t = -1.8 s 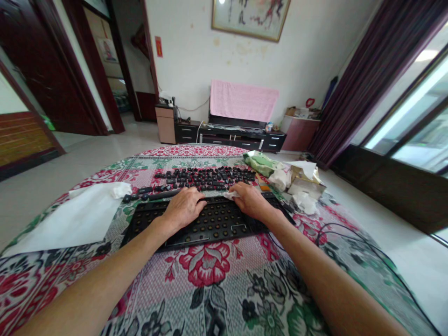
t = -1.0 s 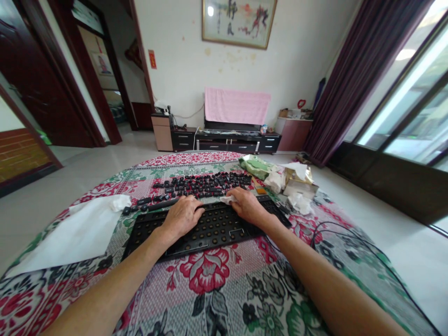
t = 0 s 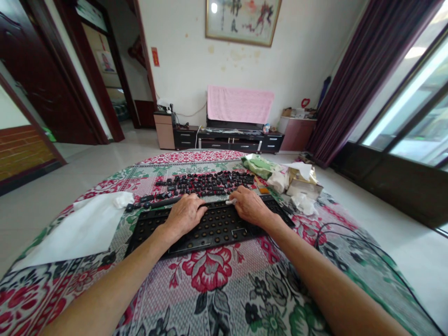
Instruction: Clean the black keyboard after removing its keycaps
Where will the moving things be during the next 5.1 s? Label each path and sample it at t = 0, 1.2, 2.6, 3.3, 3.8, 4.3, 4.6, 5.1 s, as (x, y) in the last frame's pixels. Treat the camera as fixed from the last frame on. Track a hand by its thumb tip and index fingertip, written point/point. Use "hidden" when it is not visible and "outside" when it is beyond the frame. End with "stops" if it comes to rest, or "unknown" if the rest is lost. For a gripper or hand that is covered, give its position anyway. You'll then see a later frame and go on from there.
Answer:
small white cleaning wipe: (230, 202) (227, 203) (236, 200) (243, 196) (244, 197) (248, 197) (241, 199) (244, 200)
right hand: (237, 201)/(230, 201) (230, 206)/(225, 203) (243, 200)/(235, 200) (247, 198)/(241, 197) (247, 197)/(242, 198) (251, 196)/(247, 197) (246, 201)/(240, 201) (246, 201)/(240, 202)

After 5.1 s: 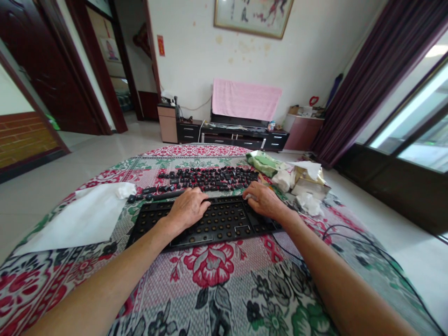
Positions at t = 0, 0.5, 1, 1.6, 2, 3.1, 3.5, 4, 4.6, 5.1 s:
small white cleaning wipe: (248, 197) (256, 189) (255, 195) (248, 197) (260, 192) (253, 194) (270, 193) (242, 197) stops
left hand: (209, 202)/(207, 203) (208, 202)/(208, 201) (215, 204)/(213, 203) (218, 204)/(215, 202) stops
right hand: (250, 198)/(244, 198) (258, 190)/(252, 188) (260, 198)/(252, 195) (254, 199)/(245, 197) (267, 196)/(259, 193) (259, 198)/(250, 195) (270, 193)/(265, 191) (251, 202)/(241, 199) stops

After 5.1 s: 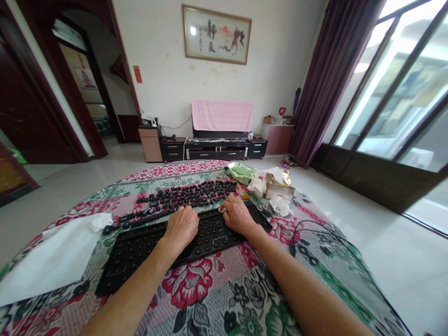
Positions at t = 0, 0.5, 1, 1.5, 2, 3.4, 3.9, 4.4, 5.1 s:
small white cleaning wipe: (222, 210) (221, 211) (220, 210) (211, 211) (208, 214) (207, 214) (183, 220) (182, 221) (175, 219)
left hand: (197, 218)/(193, 222) (197, 218)/(193, 221) (196, 217)/(195, 217) (195, 218)/(197, 217) (195, 218)/(196, 218) (171, 224)/(174, 222) (171, 224)/(174, 219) (160, 227)/(163, 223) (144, 233)/(152, 226)
right hand: (225, 211)/(221, 212) (224, 211)/(220, 211) (224, 210)/(220, 211) (218, 212)/(210, 212) (215, 217)/(207, 215) (212, 217)/(207, 216) (190, 221)/(182, 221) (186, 222)/(182, 223) (181, 220)/(175, 221)

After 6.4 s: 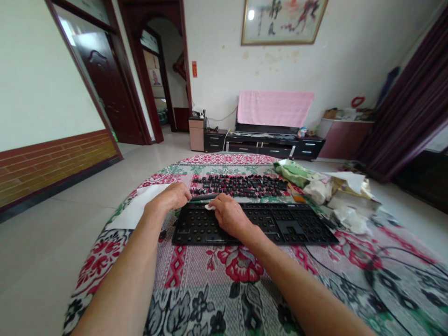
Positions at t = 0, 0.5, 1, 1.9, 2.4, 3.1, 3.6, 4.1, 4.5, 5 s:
small white cleaning wipe: (210, 206) (190, 211) (185, 214) (183, 226) (202, 216) (209, 215) (217, 209) (222, 201) (222, 199) (221, 205)
left hand: (184, 202)/(192, 203) (181, 204)/(188, 205) (183, 205)/(188, 204) (184, 205)/(188, 203) (185, 206)/(188, 204) (185, 206)/(188, 204) (191, 203)/(194, 202) (217, 201)/(216, 202) (217, 203)/(215, 203) (202, 204)/(205, 202)
right hand: (217, 208)/(209, 207) (196, 213)/(192, 215) (191, 217)/(187, 217) (190, 229)/(183, 229) (207, 218)/(201, 218) (216, 215)/(208, 216) (224, 210)/(214, 209) (223, 202)/(221, 200) (223, 201)/(222, 199) (225, 208)/(219, 200)

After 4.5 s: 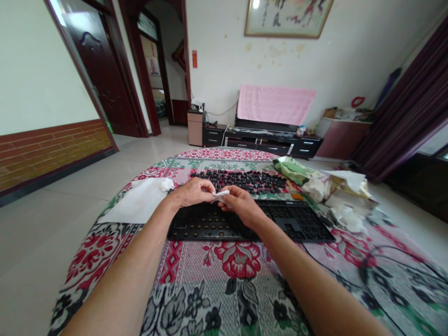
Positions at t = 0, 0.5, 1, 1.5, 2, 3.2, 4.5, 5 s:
small white cleaning wipe: (221, 195) (219, 201) (205, 207) (209, 209) (195, 208) (240, 209) (270, 210) (276, 212)
left hand: (215, 198)/(213, 198) (200, 200)/(202, 198) (199, 204)/(201, 199) (197, 204)/(201, 199) (193, 199)/(199, 200) (203, 203)/(200, 201) (213, 205)/(213, 205) (213, 205)/(214, 205)
right hand: (222, 197)/(221, 195) (223, 204)/(217, 196) (214, 209)/(204, 213) (216, 208)/(205, 209) (201, 208)/(195, 210) (250, 211)/(238, 211) (274, 211)/(270, 212) (281, 210)/(275, 209)

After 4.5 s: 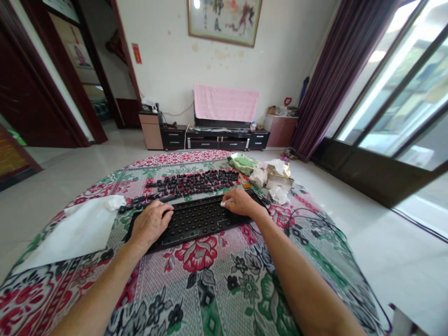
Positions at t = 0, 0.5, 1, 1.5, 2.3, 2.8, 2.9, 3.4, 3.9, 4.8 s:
small white cleaning wipe: (224, 203) (229, 204) (236, 199) (251, 197) (248, 195) (244, 197) (243, 198) (243, 197) (248, 196) (260, 200)
right hand: (227, 203)/(224, 205) (232, 201)/(228, 201) (240, 199)/(236, 199) (253, 195)/(250, 196) (250, 196)/(248, 196) (250, 200)/(243, 200) (249, 201)/(242, 200) (250, 198)/(243, 201) (252, 197)/(246, 197) (265, 204)/(259, 202)

